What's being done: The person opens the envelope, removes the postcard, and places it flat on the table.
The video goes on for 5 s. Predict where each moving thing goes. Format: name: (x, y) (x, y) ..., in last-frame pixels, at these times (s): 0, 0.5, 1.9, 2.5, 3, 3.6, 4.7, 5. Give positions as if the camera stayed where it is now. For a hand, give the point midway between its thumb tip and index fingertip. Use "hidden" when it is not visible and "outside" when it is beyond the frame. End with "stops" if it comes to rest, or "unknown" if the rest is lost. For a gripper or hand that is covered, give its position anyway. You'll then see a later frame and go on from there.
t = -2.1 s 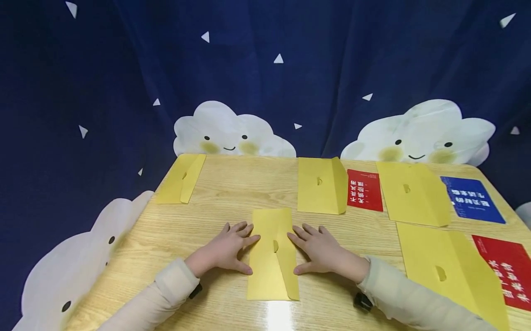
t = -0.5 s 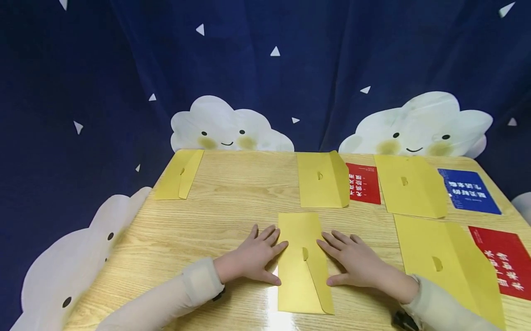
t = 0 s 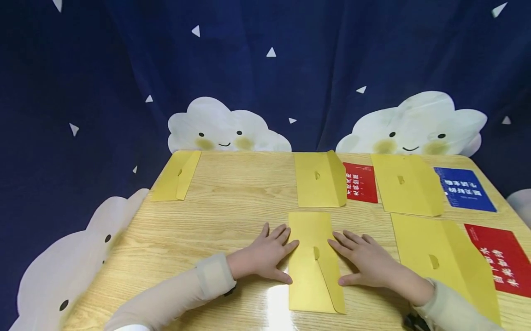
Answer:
yellow envelope: (314, 261) (323, 260) stops
left hand: (297, 260) (307, 259) (333, 243) (336, 249) (332, 253) stops
right hand: (334, 261) (343, 260) (344, 260) (341, 256) (328, 251) (327, 251) (338, 247) (344, 246)

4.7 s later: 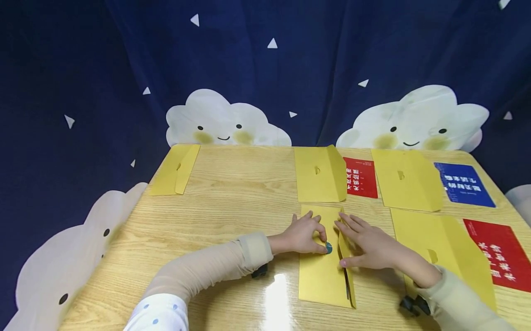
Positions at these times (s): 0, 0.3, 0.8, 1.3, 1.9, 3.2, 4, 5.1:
left hand: (327, 248) (328, 249) (328, 249) (329, 248) (338, 234) (348, 242) stops
right hand: (338, 242) (344, 242) (353, 243) (360, 249) (359, 250) (359, 250) (351, 255) (353, 260)

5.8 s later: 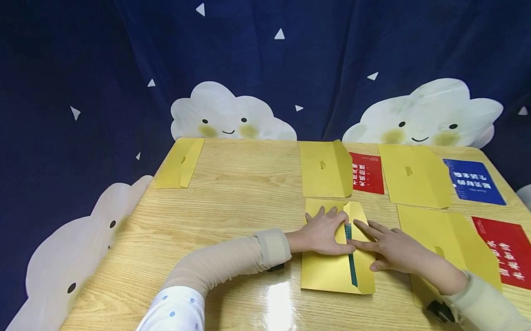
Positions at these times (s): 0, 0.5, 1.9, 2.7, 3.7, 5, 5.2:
dark green postcard: (350, 251) (353, 247) (357, 245) (363, 244) (380, 241) (392, 237) (388, 237)
right hand: (358, 256) (358, 249) (364, 239) (371, 237) (392, 231) (405, 225) (399, 228)

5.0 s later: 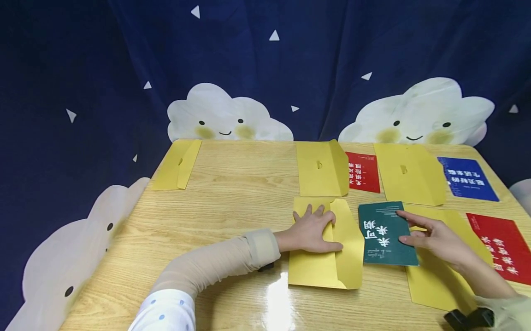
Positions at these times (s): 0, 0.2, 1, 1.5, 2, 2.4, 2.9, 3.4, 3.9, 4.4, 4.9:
dark green postcard: (387, 234) (383, 234) (378, 238) (370, 229) stops
left hand: (339, 236) (340, 238) (341, 238) (319, 219) (276, 202) (244, 197) (204, 179) (178, 170) (170, 176) (175, 181) (179, 179)
right hand: (400, 223) (394, 226) (390, 227) (361, 213) (315, 197) (278, 186) (233, 186) (211, 187) (198, 193) (198, 195) (199, 201)

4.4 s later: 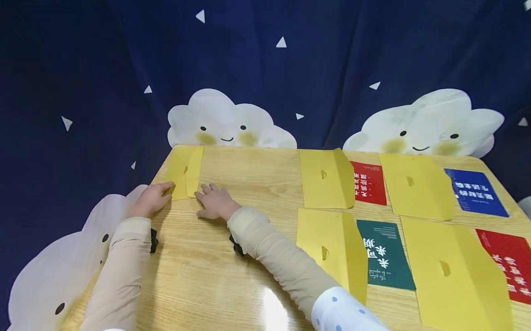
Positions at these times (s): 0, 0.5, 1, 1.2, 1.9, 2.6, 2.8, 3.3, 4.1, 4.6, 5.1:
yellow envelope: (182, 172) (188, 174) (192, 177) (195, 179) (203, 183) (209, 185) (212, 187) (219, 190) (231, 194) (239, 197) (245, 201)
left hand: (174, 189) (179, 186) (186, 192) (189, 193) (197, 196) (204, 199) (206, 201) unknown
right hand: (198, 204) (199, 210) (203, 214) (207, 215) (217, 220) (225, 223) (227, 224) (234, 227) (247, 233) (253, 238) (259, 239)

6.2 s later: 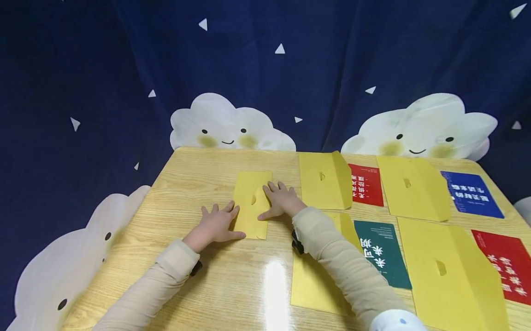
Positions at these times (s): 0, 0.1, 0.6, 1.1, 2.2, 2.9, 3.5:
left hand: (245, 220) (245, 218) (248, 196) (258, 196) unknown

